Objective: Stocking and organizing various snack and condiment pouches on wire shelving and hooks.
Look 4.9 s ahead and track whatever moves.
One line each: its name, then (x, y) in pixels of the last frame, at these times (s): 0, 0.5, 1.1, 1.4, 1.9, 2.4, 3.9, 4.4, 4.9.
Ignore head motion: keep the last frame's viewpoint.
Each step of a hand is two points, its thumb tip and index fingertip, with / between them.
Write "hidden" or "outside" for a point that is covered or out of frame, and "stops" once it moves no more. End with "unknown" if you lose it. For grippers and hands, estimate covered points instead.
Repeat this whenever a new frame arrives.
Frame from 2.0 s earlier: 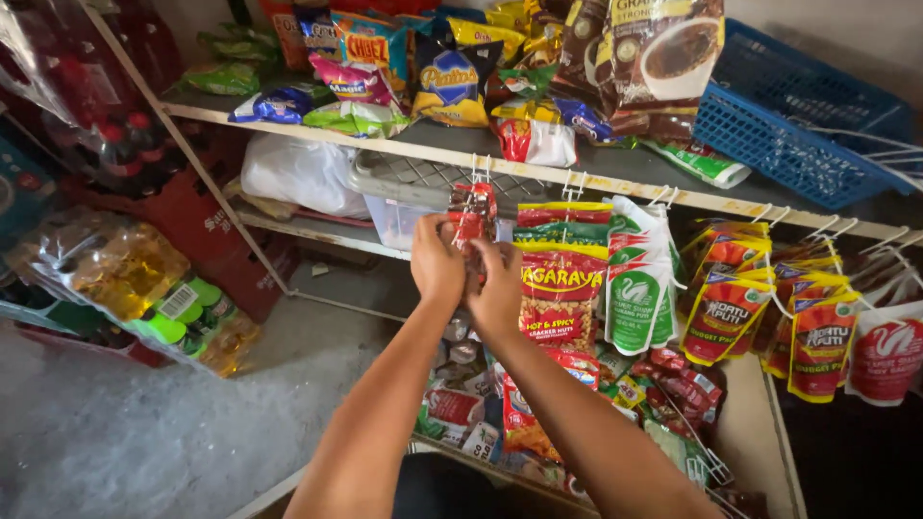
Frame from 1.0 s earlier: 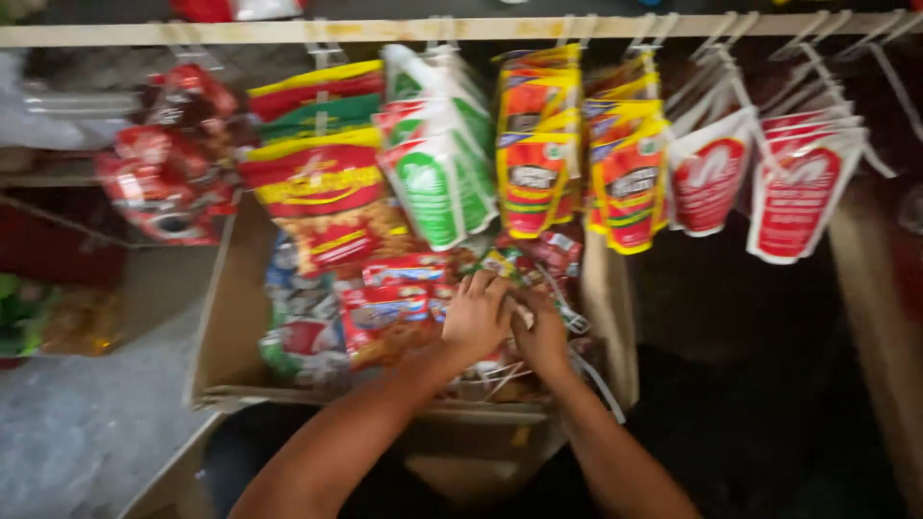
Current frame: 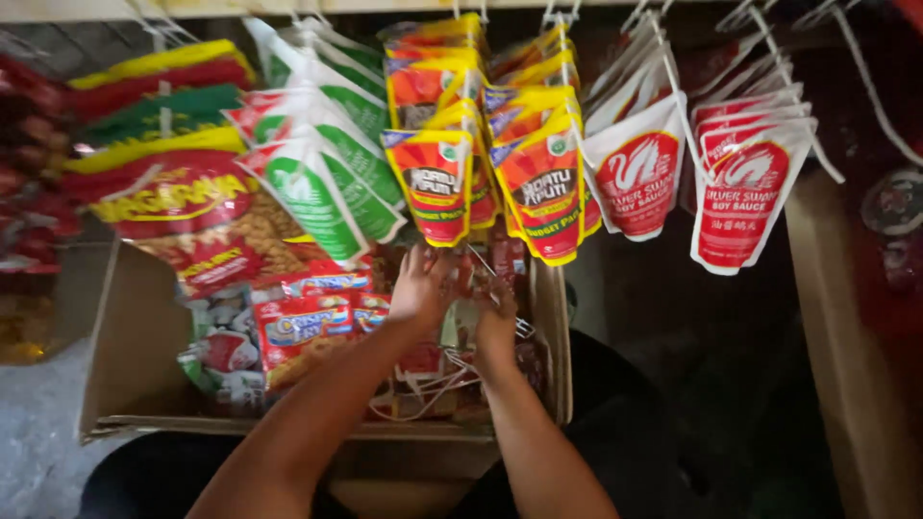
red coffee sachet: hidden (396, 367) (139, 403) outside outside outside outside stops
left hand: (454, 291)/(456, 261) (376, 391)/(375, 338) (83, 436)/(46, 401) outside outside outside (316, 383)/(308, 359) (420, 382)/(432, 335) (408, 395)/(414, 369)
right hand: (479, 295)/(489, 280) (436, 325)/(433, 322) (213, 343)/(220, 329) outside outside outside (369, 369)/(365, 355) (439, 386)/(434, 363) (440, 358)/(428, 343)

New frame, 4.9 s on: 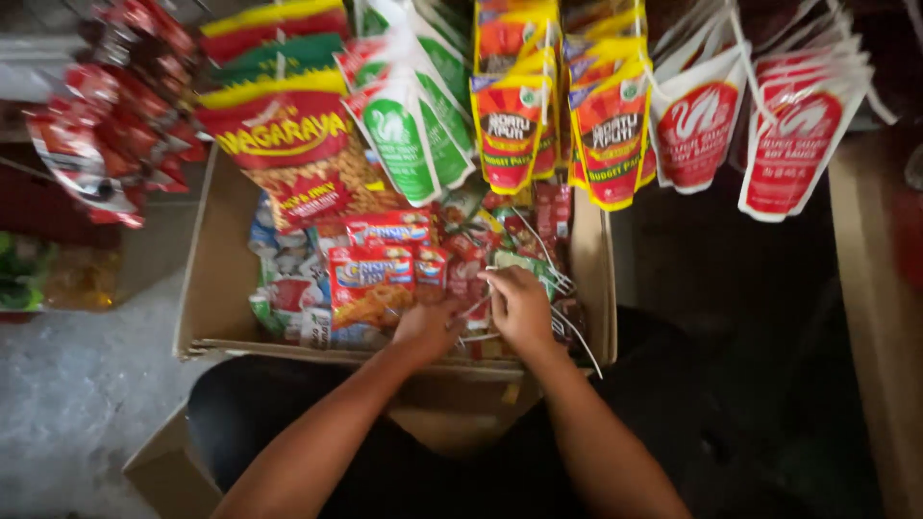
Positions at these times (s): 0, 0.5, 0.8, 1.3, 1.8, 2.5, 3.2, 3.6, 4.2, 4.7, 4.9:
white wire hook: (483, 293) (471, 228) (451, 127) hidden hidden hidden hidden hidden hidden hidden hidden
red Crispy Fry packet: (372, 287) (372, 287) (372, 287) (372, 287) (372, 287) (372, 287) (372, 287) (372, 287) (389, 286) (439, 241) (428, 134)
left hand: (458, 326)/(463, 304) (426, 296)/(405, 256) (475, 190)/(465, 101) unknown
right hand: (493, 286)/(482, 272) (558, 210)/(552, 185) (556, 55)/(556, 3) outside outside outside outside (434, 235)/(428, 242) (414, 286)/(417, 268) (485, 230)/(482, 238) (542, 106)/(527, 97)

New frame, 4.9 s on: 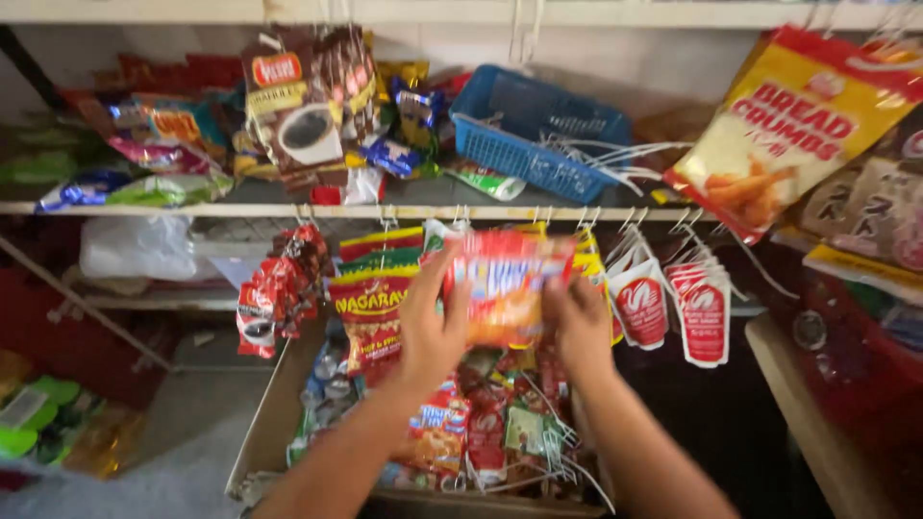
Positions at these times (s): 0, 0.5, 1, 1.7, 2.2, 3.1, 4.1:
red Crispy Fry packet: (508, 288) (573, 48) (568, 41) (556, 46) (548, 50) (538, 97) hidden
left hand: (465, 281)/(454, 247) (513, 25)/outside (517, 12)/outside (503, 10)/outside (504, 14)/outside (505, 82)/(497, 36) (476, 304)/(484, 290)
right hand: (553, 282)/(545, 278) (635, 38)/(620, 60) (630, 21)/(616, 38) (624, 27)/(615, 36) outside (573, 47)/(578, 35) (490, 299)/(485, 271)

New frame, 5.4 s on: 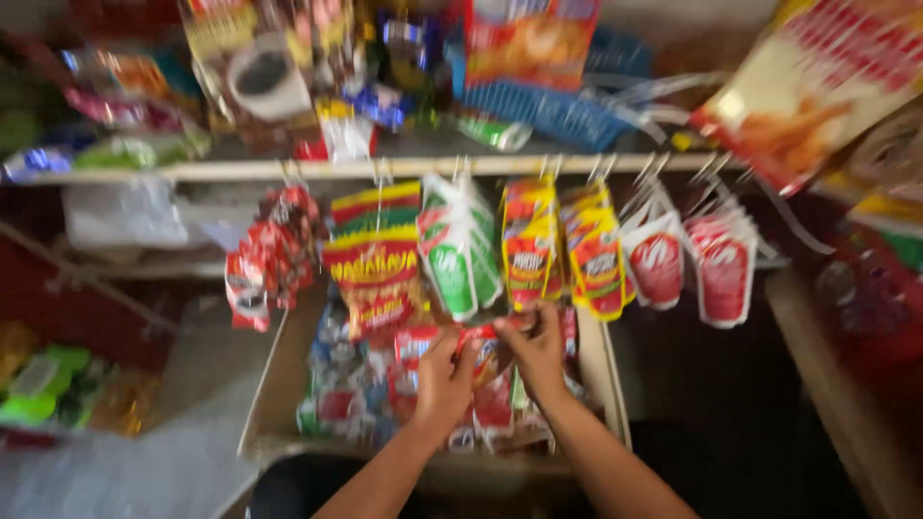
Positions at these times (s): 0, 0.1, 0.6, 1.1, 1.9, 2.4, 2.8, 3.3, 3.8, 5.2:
red Crispy Fry packet: (476, 350) (486, 339) (546, 63) outside outside (552, 25) (538, 38) hidden hidden hidden
red Crispy Fry packet: hidden hidden (432, 406) (432, 406) (432, 406) (432, 406) (432, 406) (432, 406) (425, 378) (541, 9)
left hand: (474, 342)/(473, 342) (482, 323)/(484, 312) outside outside outside outside/(495, 0) (488, 51)/(458, 27) (464, 329)/(469, 318) (401, 372)/(384, 353) outside
right hand: (500, 320)/(523, 310) (502, 311)/(527, 300) (572, 0)/outside outside outside (576, 52)/outside (573, 59)/(650, 1) (483, 313)/(510, 278) (449, 394)/(449, 368) outside

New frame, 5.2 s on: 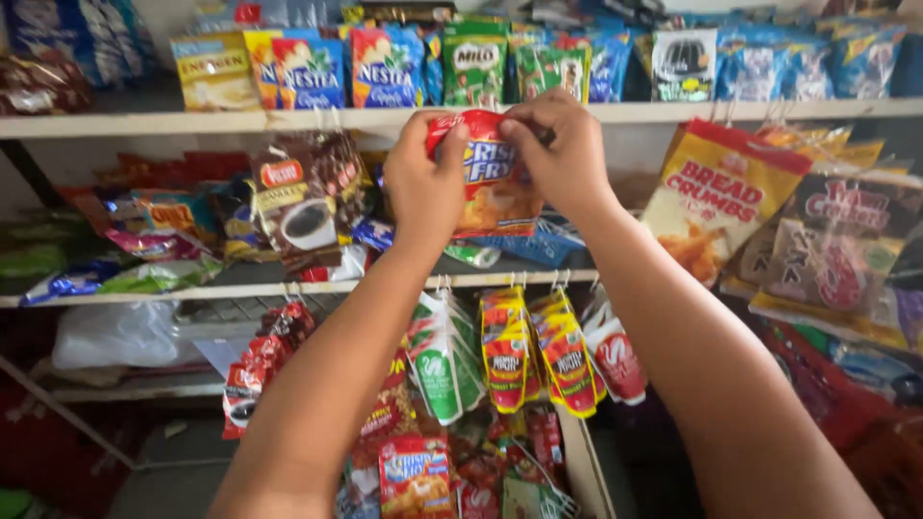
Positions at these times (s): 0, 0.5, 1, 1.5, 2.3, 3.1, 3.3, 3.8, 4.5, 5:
red Crispy Fry packet: (486, 173) (480, 141) (484, 147) (494, 162) (484, 186) hidden hidden hidden (490, 216) (490, 216)
red Crispy Fry packet: (415, 479) (415, 479) (415, 479) (415, 479) (415, 479) (405, 463) (409, 469) (439, 466) (507, 306) (492, 148)
left hand: (462, 126)/(450, 122) (449, 95)/(442, 103) (450, 100)/(446, 106) (457, 115)/(450, 118) (462, 198)/(420, 168) (402, 481)/(362, 459) (395, 475)/(365, 472) (435, 485)/(423, 484) (494, 282)/(480, 273) (469, 107)/(463, 110)
right hand: (504, 129)/(508, 120) (489, 95)/(496, 86) (484, 88)/(485, 93) (497, 107)/(497, 114) (497, 247)/(498, 201) (437, 510)/(434, 475) (434, 506)/(439, 466) (458, 459)/(479, 436) (518, 281)/(525, 275) (496, 102)/(501, 93)

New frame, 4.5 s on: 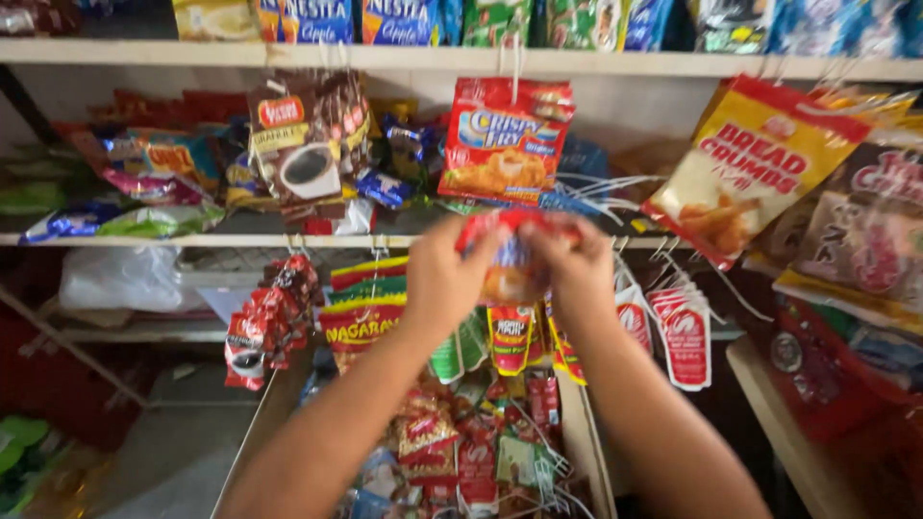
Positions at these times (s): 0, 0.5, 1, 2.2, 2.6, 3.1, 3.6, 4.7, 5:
red Crispy Fry packet: (516, 257) (512, 89) (511, 92) (507, 150) hidden hidden hidden (493, 188) (493, 188)
red Crispy Fry packet: hidden hidden hidden hidden hidden hidden hidden (451, 471) (476, 402)
left hand: (504, 231)/(490, 222) (490, 41)/(484, 45) (484, 39)/(480, 52) (459, 169)/(427, 133) (461, 377)/(465, 370) (405, 425)/(402, 395) (401, 405)/(403, 398) (431, 457)/(415, 432) (455, 385)/(443, 361)
right hand: (528, 233)/(536, 228) (520, 37)/(526, 27) (520, 35)/(524, 33) (542, 172)/(592, 141) (473, 349)/(477, 349) (453, 459)/(452, 449) (445, 452)/(448, 446) (479, 468)/(472, 454) (513, 413)/(511, 391)

